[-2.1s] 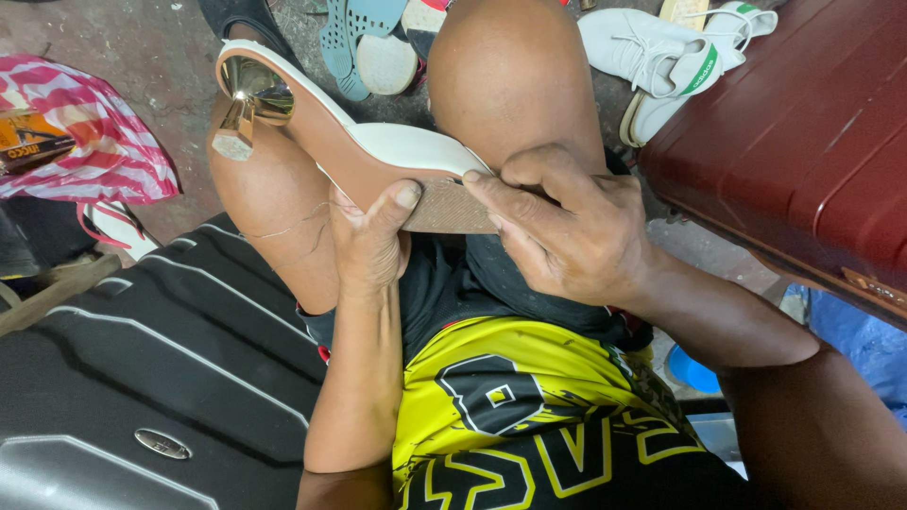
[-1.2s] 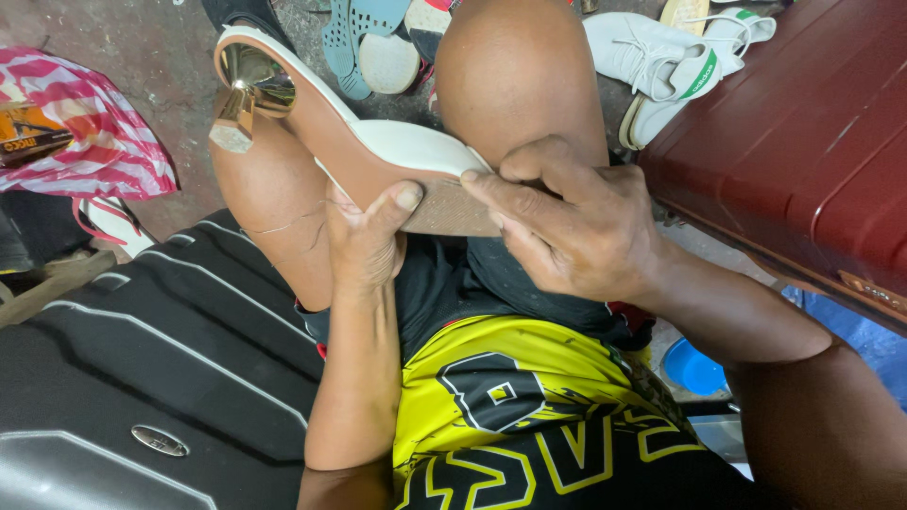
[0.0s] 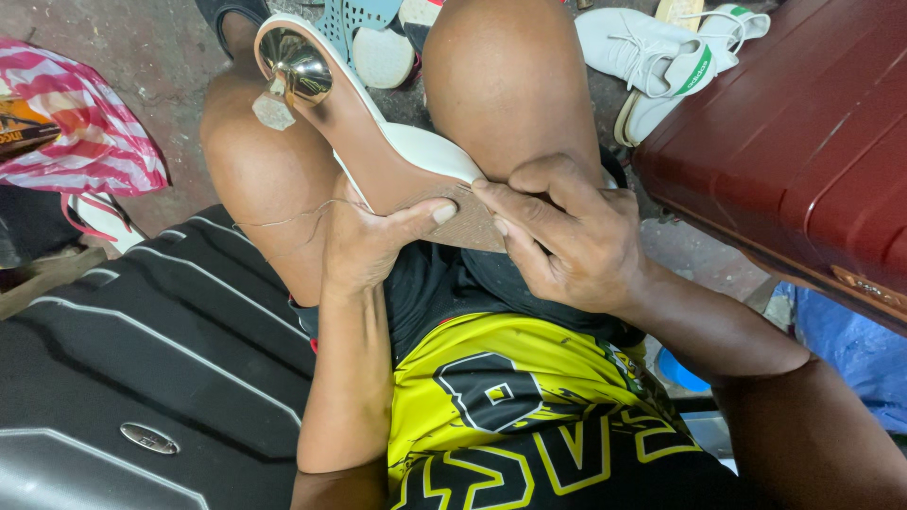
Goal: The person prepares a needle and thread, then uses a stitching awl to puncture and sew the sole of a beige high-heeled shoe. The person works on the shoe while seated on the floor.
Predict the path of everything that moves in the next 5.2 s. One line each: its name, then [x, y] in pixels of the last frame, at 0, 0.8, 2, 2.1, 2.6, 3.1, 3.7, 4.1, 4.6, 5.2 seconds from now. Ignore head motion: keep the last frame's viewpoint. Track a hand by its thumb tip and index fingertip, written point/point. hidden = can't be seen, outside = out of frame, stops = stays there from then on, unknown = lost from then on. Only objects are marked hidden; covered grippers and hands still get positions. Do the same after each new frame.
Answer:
wooden-handled stitching awl: [513, 217] [510, 212] [499, 209] [498, 208] [542, 159] [552, 146] [540, 216] [518, 231] stops
left hand: [452, 211]/[430, 155] [452, 209]/[428, 151] [453, 212]/[430, 153] [454, 213]/[430, 153] [451, 214]/[431, 156] [414, 198]/[400, 145] [445, 209]/[431, 159] [450, 213]/[437, 162] [451, 218]/[438, 167] [453, 220]/[442, 173]
right hand: [504, 218]/[483, 182] [509, 216]/[477, 177] [503, 213]/[463, 179] [502, 211]/[461, 179] [524, 165]/[504, 125] [538, 154]/[517, 122] [532, 214]/[509, 180] [510, 230]/[487, 200] [505, 231]/[481, 201] [504, 232]/[476, 198]

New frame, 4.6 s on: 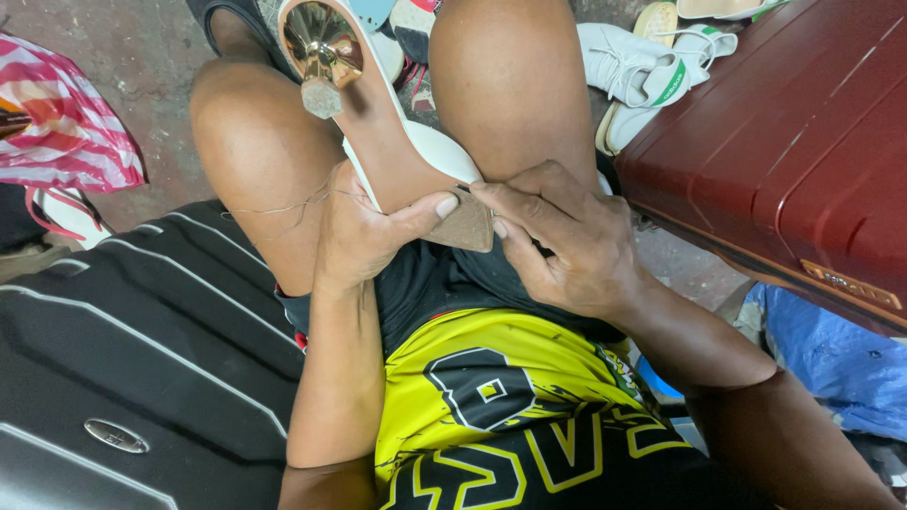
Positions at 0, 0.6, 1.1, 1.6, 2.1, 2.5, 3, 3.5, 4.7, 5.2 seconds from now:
wooden-handled stitching awl: [513, 220] [511, 220] [512, 220] [509, 218] [507, 217] [504, 215] [500, 213] [526, 187] [495, 215] [483, 208]
right hand: [503, 219]/[481, 185] [502, 220]/[477, 182] [503, 224]/[477, 185] [499, 217]/[475, 180] [498, 218]/[472, 179] [496, 214]/[469, 175] [493, 214]/[464, 175] [503, 190]/[484, 146] [488, 216]/[458, 177] [477, 205]/[448, 169]

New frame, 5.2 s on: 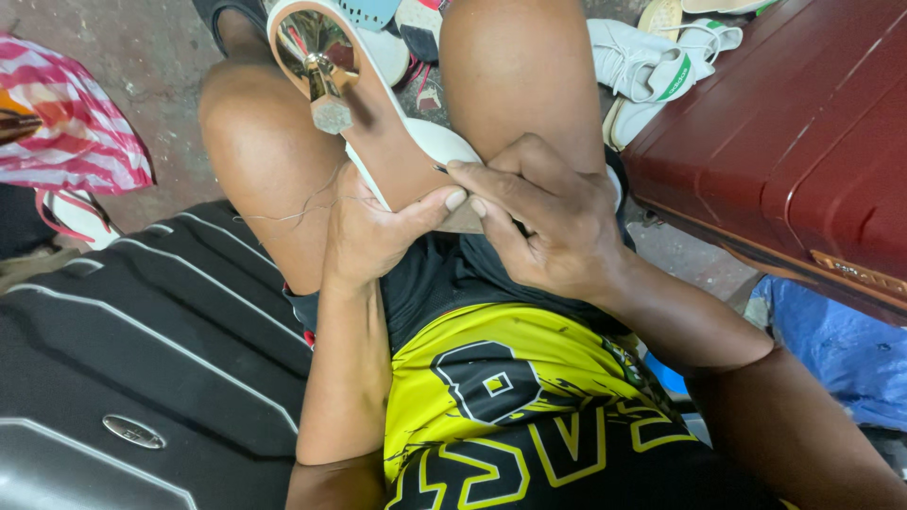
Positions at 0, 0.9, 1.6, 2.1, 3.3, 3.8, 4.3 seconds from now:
white high-heeled shoe with gold heel: [388, 142] [332, 130] [330, 141] [357, 145] [348, 140] [358, 140] [388, 107]
wooden-handled stitching awl: [493, 201] [544, 143] [519, 129] [507, 117] [517, 180] [528, 165] [584, 138]
left hand: [456, 197]/[442, 151] [340, 141]/[315, 94] [399, 172]/[353, 122] [410, 171]/[373, 124] [388, 163]/[367, 123] [384, 159]/[365, 121] [340, 132]/[365, 82]
right hand: [486, 198]/[459, 162] [501, 151]/[519, 110] [472, 134]/[490, 86] [478, 137]/[479, 92] [505, 185]/[493, 142] [505, 169]/[498, 127] [545, 163]/[568, 111]

